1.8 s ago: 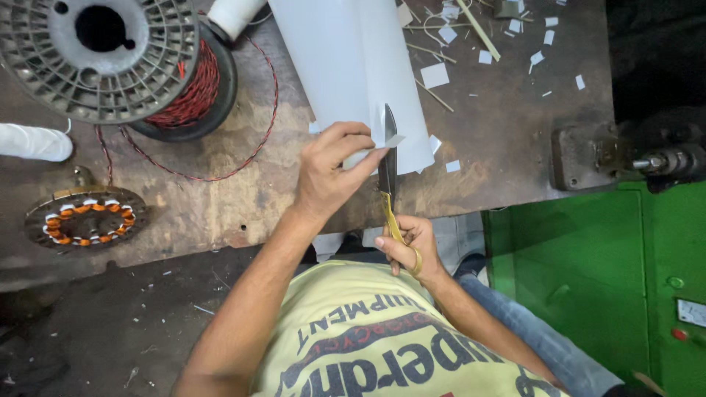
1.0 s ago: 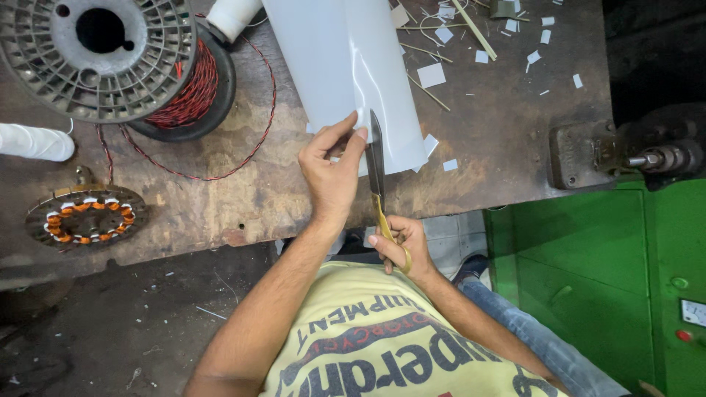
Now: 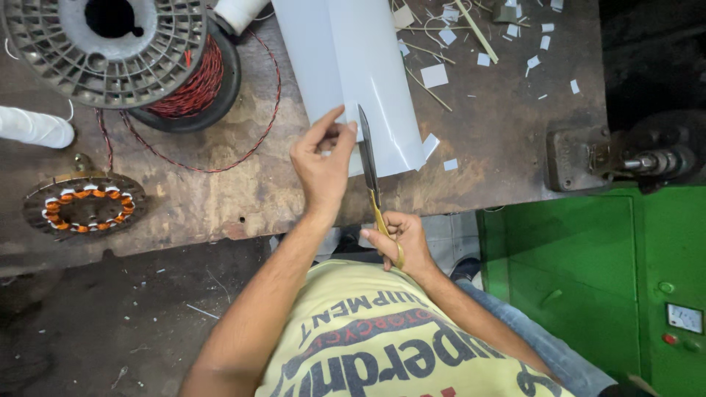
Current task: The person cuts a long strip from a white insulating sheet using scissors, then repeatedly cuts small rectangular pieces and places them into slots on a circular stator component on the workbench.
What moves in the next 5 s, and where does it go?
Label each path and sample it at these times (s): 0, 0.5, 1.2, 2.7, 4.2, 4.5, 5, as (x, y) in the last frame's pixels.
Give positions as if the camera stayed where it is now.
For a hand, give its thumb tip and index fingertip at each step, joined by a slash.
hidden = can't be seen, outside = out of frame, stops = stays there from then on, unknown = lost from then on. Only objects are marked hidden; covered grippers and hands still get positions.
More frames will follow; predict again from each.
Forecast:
gold-handled scissors: (374, 194) (366, 175) (364, 175) (348, 157) (340, 148) (334, 138) (328, 128)
large white insulating sheet: (349, 79) (334, 63) (338, 55) (331, 11) (315, 13) (316, 18) (313, 20)
left hand: (351, 127)/(344, 107) (339, 111)/(329, 90) (333, 99)/(320, 74) (298, 50)/(285, 20) (304, 70)/(294, 37) (282, 31)/outside (277, 20)/outside
right hand: (366, 234)/(377, 241) (368, 210)/(374, 225) (359, 214)/(374, 226) (356, 209)/(355, 211) (357, 202)/(338, 182) (357, 198)/(335, 178) (350, 190)/(329, 168)

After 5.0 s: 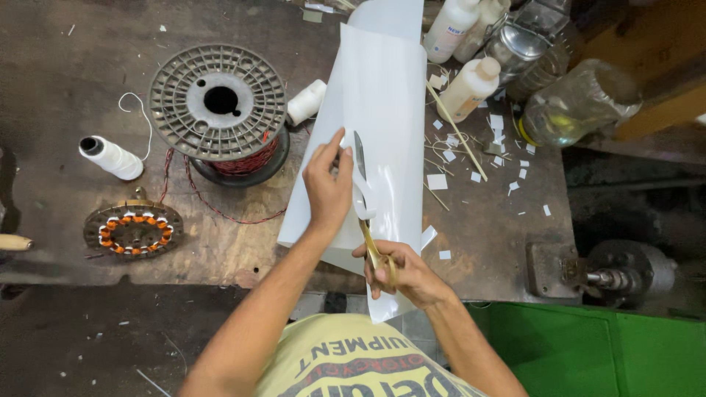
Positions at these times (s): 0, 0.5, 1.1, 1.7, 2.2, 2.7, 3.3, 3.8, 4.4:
gold-handled scissors: (365, 225) (363, 200) (356, 175) (350, 163) (352, 154) (351, 144) hidden hidden (470, 212)
large white insulating sheet: (370, 154) (371, 163) (374, 161) (366, 166) (369, 171) (369, 172) (392, 183) (402, 180) (356, 172)
long white strip: hidden hidden hidden (346, 125) (359, 148) (358, 161) (244, 227) (219, 272) (219, 283)
left hand: (347, 151)/(341, 128) (339, 131)/(334, 107) (329, 103)/(324, 79) (321, 82)/(315, 59) (321, 75)/(316, 54) (324, 76)/(318, 55) (229, 121)/(222, 91) (216, 155)/(215, 131) (244, 182)/(251, 159)
right hand: (378, 274)/(357, 258) (379, 240)/(353, 231) (374, 213)/(348, 205) (361, 204)/(345, 197) (362, 193)/(346, 186) (364, 181)/(346, 173) (502, 254)/(491, 247) (474, 226)/(481, 203) (380, 196)/(406, 163)

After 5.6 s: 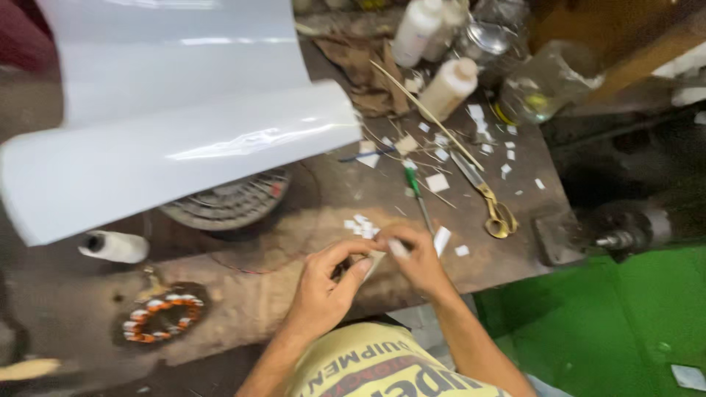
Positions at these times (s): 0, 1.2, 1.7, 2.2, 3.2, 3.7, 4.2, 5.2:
long white strip: (373, 262) (380, 250) stops
bunch of small white pieces: (360, 226) (360, 226) (360, 226) (347, 264) (321, 340) hidden hidden hidden
left hand: (363, 268)/(368, 256) (377, 386)/(373, 387) outside (326, 345)/(334, 355) (316, 318)/(336, 321) (367, 316)/(384, 316) outside/(514, 391) (428, 354)/(430, 365)
right hand: (384, 250)/(380, 236) (411, 220)/(405, 213) (389, 224)/(375, 205) (321, 286)/(324, 256) (362, 325)/(350, 319) (366, 323)/(354, 325) (471, 366)/(467, 364) outside

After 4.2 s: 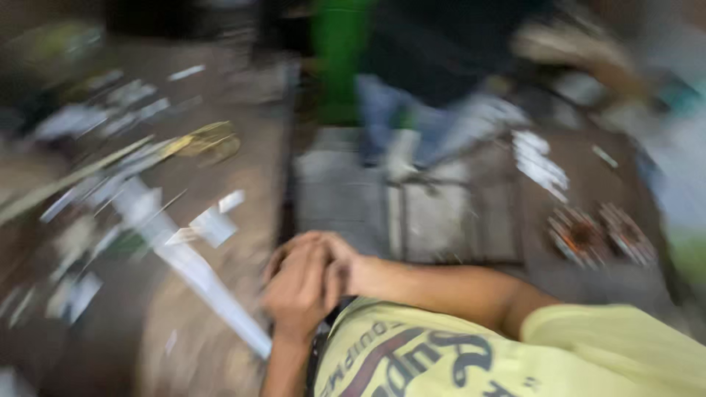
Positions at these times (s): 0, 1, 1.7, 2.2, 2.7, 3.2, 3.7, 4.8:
gold-handled scissors: (176, 148) (176, 148) (176, 148) (176, 148) (48, 138) (91, 172) (196, 361) (200, 330)
long white strip: (193, 270) (193, 270) (193, 270) (193, 270) (193, 270) (193, 270) (126, 280) (119, 280)
small white rectangular piece: hidden hidden (242, 360) (254, 342) (277, 334) (241, 372) (218, 384) (215, 379)
left hand: (332, 260)/(320, 243) (270, 291)/(288, 280) (239, 364)/(247, 350) (249, 354)/(240, 348) (276, 339)/(271, 339) (245, 380)/(239, 381) (226, 388)/(217, 394) (223, 383)/(217, 387)
right hand: (299, 246)/(293, 256) (352, 217)/(344, 213) (254, 375)/(245, 374) (240, 367)/(215, 371) (154, 126)/(124, 110) (144, 141)/(165, 138) (240, 297)/(258, 289) (239, 295)/(253, 287)

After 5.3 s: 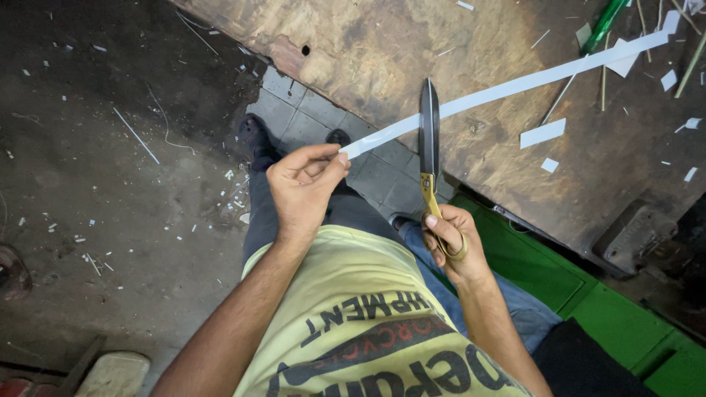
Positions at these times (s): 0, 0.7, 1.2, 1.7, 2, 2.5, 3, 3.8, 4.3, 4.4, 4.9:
gold-handled scissors: (428, 180) (417, 241) (386, 217) (381, 216) (381, 212) (467, 134) (497, 76) stops
long white strip: (502, 89) (500, 89) (505, 80) (505, 82) (505, 77) (513, 76) (552, 46) (595, 50) stops
small white rectangular piece: (349, 152) (346, 146) (347, 144) (345, 142) (346, 145) (353, 139) (352, 159) outside outside outside hidden
small white rectangular piece: hidden hidden hidden hidden hidden hidden (443, 150) outside outside outside outside
left hand: (342, 157)/(338, 146) (336, 150)/(334, 141) (334, 148)/(334, 141) (334, 148)/(334, 142) (335, 147)/(335, 140) (341, 144)/(344, 132) (332, 176)/(335, 159) outside outside outside outside
right hand: (430, 215)/(427, 228) (444, 282)/(428, 284) (402, 259)/(394, 262) (389, 257)/(388, 261) (384, 257)/(390, 261) (452, 192)/(469, 178) (450, 168)/(471, 139) outside outside outside outside

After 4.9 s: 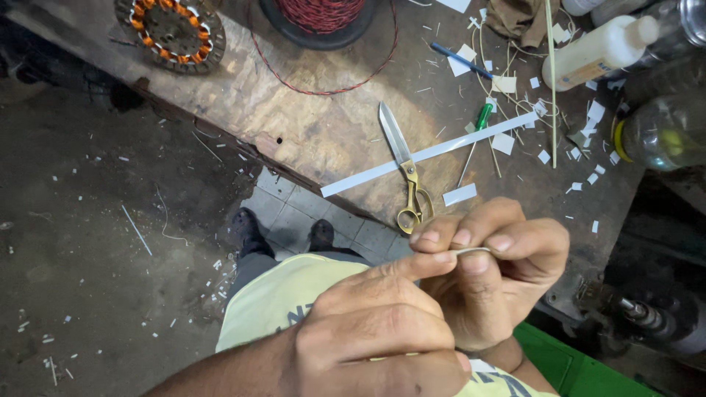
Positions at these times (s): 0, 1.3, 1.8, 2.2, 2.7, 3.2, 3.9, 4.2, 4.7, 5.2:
circular stator with copper coils: (169, 28) (169, 28) (169, 28) (169, 28) outside outside outside outside (219, 34) (219, 34)
small white rectangular piece: hidden hidden (363, 219) outside outside outside outside outside hidden hidden
small white rectangular piece: (471, 251) (463, 258) (414, 191) (310, 110) (220, 8) outside outside outside hidden hidden
left hand: (448, 371)/(449, 368) (449, 364)/(449, 362) (327, 229)/(347, 218) (149, 20)/outside (207, 12)/outside outside outside outside outside (305, 232)/(300, 229)
right hand: (473, 255)/(493, 251) (467, 252)/(495, 249) (416, 203)/(421, 186) (309, 121)/(316, 105) (223, 24)/(225, 15) outside (326, 83)/(329, 74) (353, 105)/(359, 97) (432, 177)/(440, 166) (383, 289)/(375, 275)

